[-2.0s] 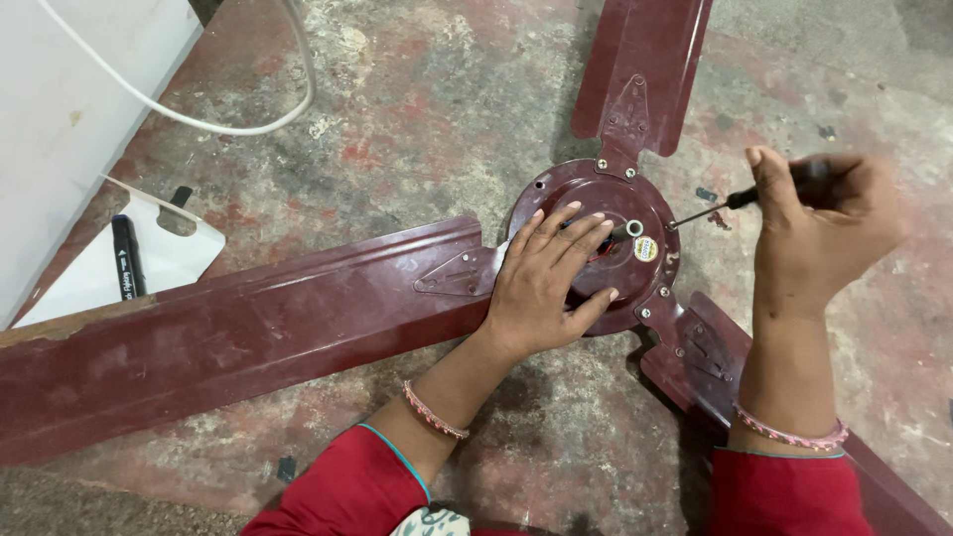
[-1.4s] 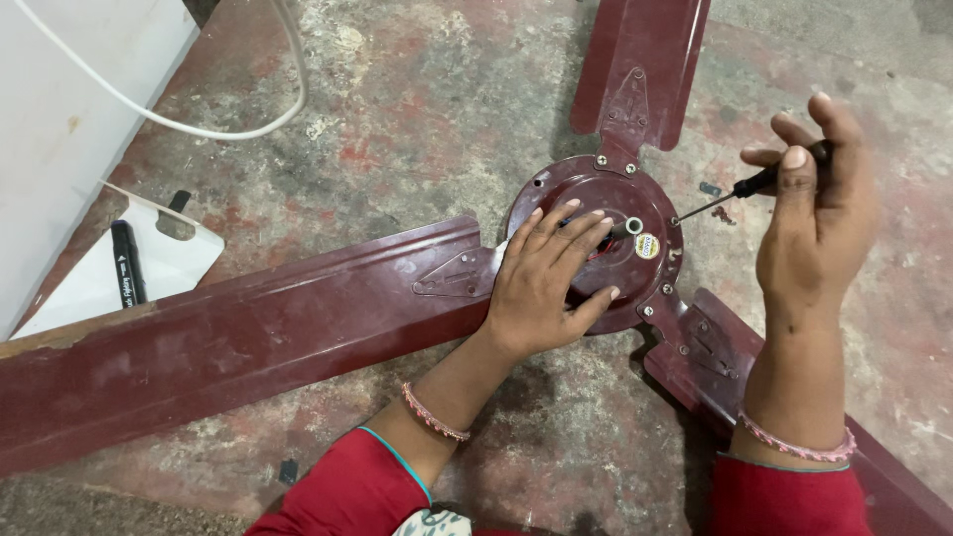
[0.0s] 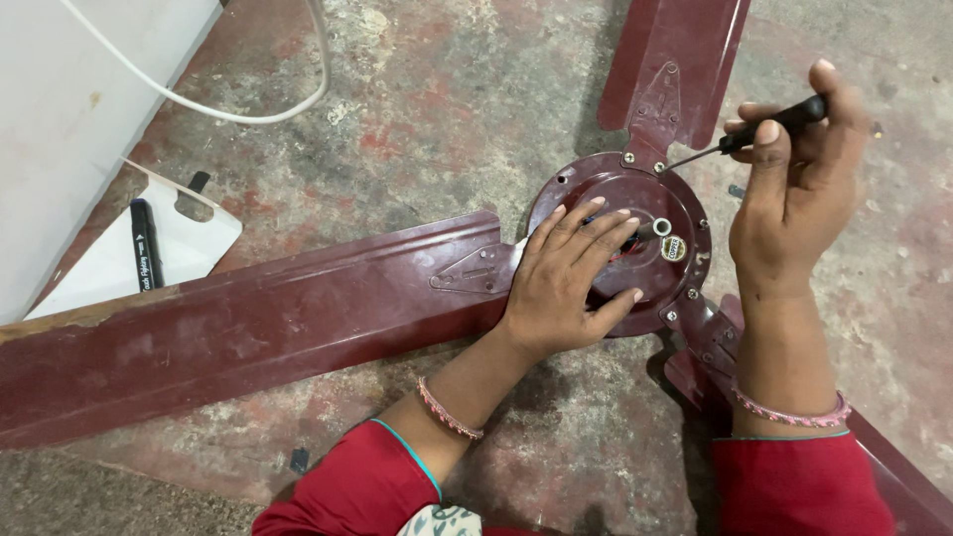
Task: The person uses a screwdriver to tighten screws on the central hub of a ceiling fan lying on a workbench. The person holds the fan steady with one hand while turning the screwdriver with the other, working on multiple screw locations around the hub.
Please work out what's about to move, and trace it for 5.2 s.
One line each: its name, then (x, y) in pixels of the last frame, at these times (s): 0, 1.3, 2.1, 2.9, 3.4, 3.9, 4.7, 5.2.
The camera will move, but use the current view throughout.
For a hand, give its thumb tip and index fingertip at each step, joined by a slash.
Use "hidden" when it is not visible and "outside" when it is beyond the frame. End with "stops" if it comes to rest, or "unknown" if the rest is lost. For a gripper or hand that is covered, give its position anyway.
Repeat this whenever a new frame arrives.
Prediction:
black-handled screwdriver: (742, 138) (723, 113) (723, 120) (704, 112) (709, 110) (693, 111) (706, 134) (698, 139)
right hand: (773, 126)/(813, 84) (755, 106)/(793, 49) (752, 103)/(778, 73) (729, 109)/(769, 47) (741, 110)/(777, 52) (714, 90)/(733, 66) (728, 107)/(765, 85) (719, 117)/(728, 116)

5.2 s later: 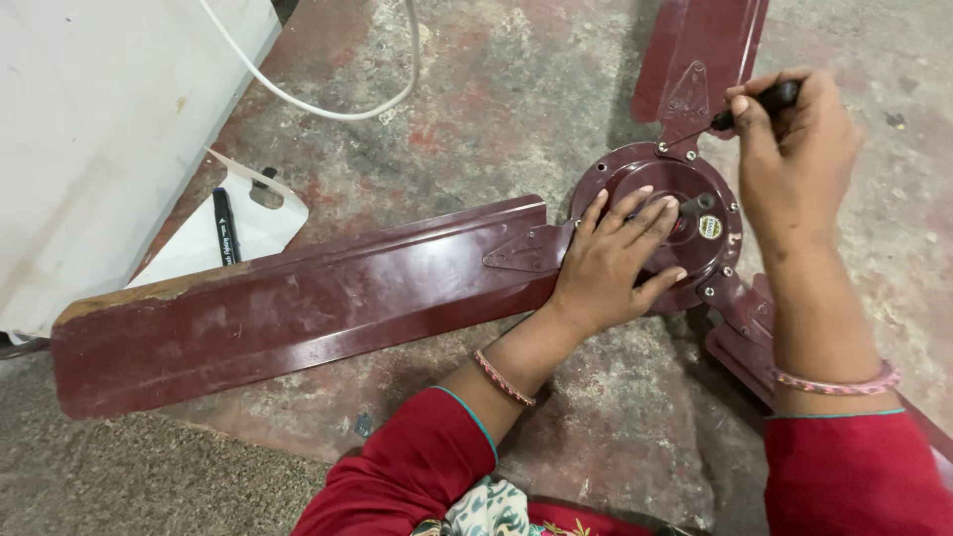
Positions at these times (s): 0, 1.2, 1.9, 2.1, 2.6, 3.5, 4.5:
black-handled screwdriver: (727, 119) (809, 255) (794, 280) (782, 279) (775, 296) (790, 273) (790, 273)
left hand: (679, 274)/(674, 203) (682, 303)/(671, 201) (675, 297)/(671, 199) (674, 297)/(673, 201) (677, 297)/(674, 199) stops
right hand: (746, 99)/(754, 97) (843, 233)/(864, 218) (819, 269)/(846, 251) (797, 266)/(829, 253) (792, 284)/(821, 297) (824, 265)/(851, 243) (825, 273)/(857, 254)

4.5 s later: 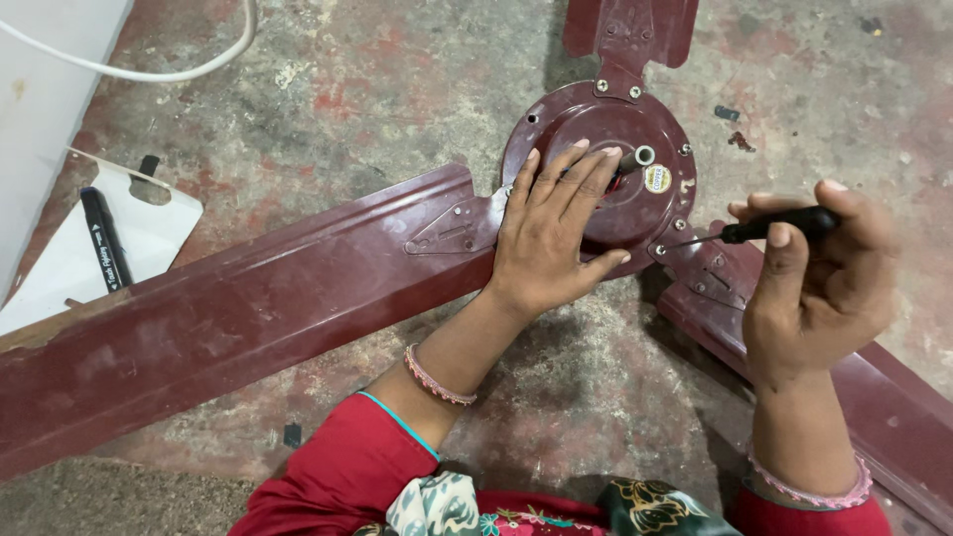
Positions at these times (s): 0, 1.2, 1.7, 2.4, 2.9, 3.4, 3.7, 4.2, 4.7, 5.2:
black-handled screwdriver: (744, 232) (777, 222) (774, 222) (777, 211) (769, 209) (777, 211) (756, 224) (694, 258) (574, 215) (564, 207)
left hand: (631, 260)/(613, 152) (628, 260)/(614, 154) (629, 260)/(615, 152) (630, 260)/(617, 152) (633, 260)/(618, 156) (631, 264)/(621, 157) (615, 269)/(617, 168) (536, 274)/(503, 170) (526, 247)/(502, 175) (524, 245)/(500, 179)
right hand: (785, 231)/(822, 205) (814, 217)/(873, 200) (803, 225)/(867, 208) (800, 209)/(854, 188) (789, 201)/(839, 175) (795, 189)/(846, 170) (755, 221)/(793, 182) (711, 249)/(765, 209) (584, 202)/(613, 163) (580, 189)/(593, 144)

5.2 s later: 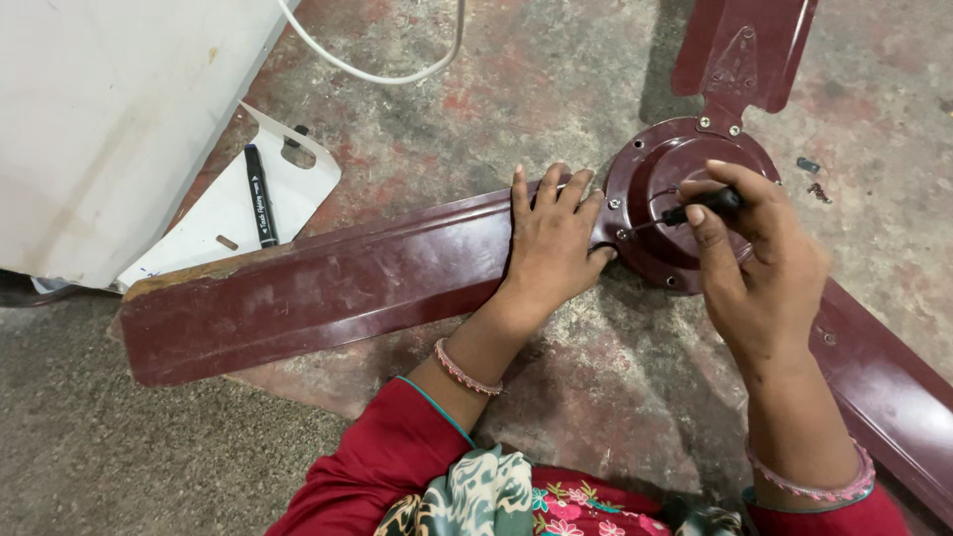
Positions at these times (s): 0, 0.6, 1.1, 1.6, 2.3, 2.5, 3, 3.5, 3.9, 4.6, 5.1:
black-handled screwdriver: (676, 216) (674, 214) (682, 228) (702, 227) (670, 195) (664, 196) (665, 199) (671, 202) (684, 207) (711, 204) (755, 205)
left hand: (608, 255)/(596, 192) (608, 256)/(597, 197) (612, 259)/(599, 200) (612, 262)/(601, 201) (607, 263)/(595, 199) (604, 264)/(595, 202) (606, 262)/(593, 198) (604, 260)/(595, 198) (605, 260)/(595, 201) (737, 458)/(756, 335) (721, 361)/(733, 334)
right hand: (693, 203)/(714, 165) (683, 206)/(709, 195) (700, 233)/(720, 214) (725, 221)/(750, 201) (692, 192)/(714, 153) (679, 192)/(702, 180) (686, 200)/(705, 187) (689, 197)/(708, 197) (706, 194)/(721, 199) (757, 188)/(754, 204) (777, 206)/(803, 209)

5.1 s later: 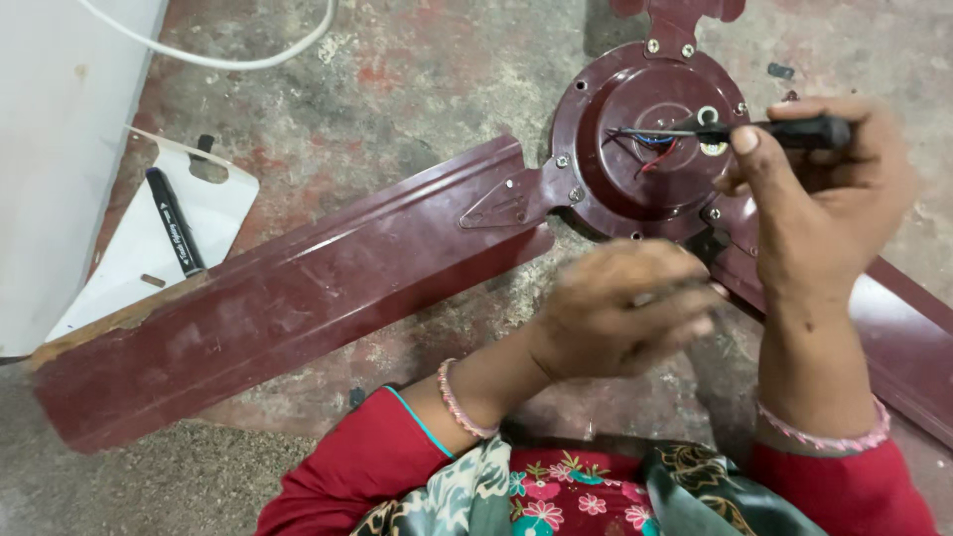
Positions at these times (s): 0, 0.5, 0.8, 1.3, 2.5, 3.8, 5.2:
black-handled screwdriver: (724, 134) (850, 212) (743, 253) (713, 251) (851, 185) (938, 114) (812, 19)
left hand: (703, 329)/(713, 299) (639, 261)/(605, 151) (634, 266)/(600, 148) (631, 263)/(604, 145) (631, 259)/(598, 149) (641, 263)/(592, 145) (642, 248)/(599, 143)
right hand: (750, 132)/(783, 129) (893, 248)/(921, 234) (758, 265)/(794, 241) (697, 260)/(729, 227) (866, 184)/(915, 169) outside outside

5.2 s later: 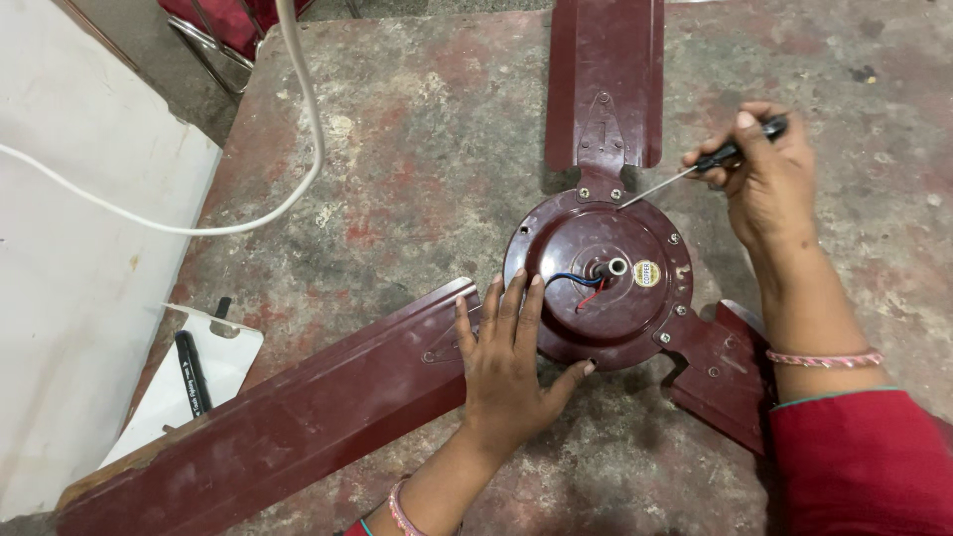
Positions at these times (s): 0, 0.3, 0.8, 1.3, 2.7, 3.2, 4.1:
black-handled screwdriver: (710, 161) (684, 152) (647, 159) (630, 160) (623, 154) (619, 156) (756, 205)
right hand: (742, 107)/(746, 104) (721, 113)/(734, 105) (651, 135)/(671, 115) (640, 143)/(640, 111) (633, 141)/(651, 94) (623, 139)/(642, 95) (778, 194)/(837, 151)

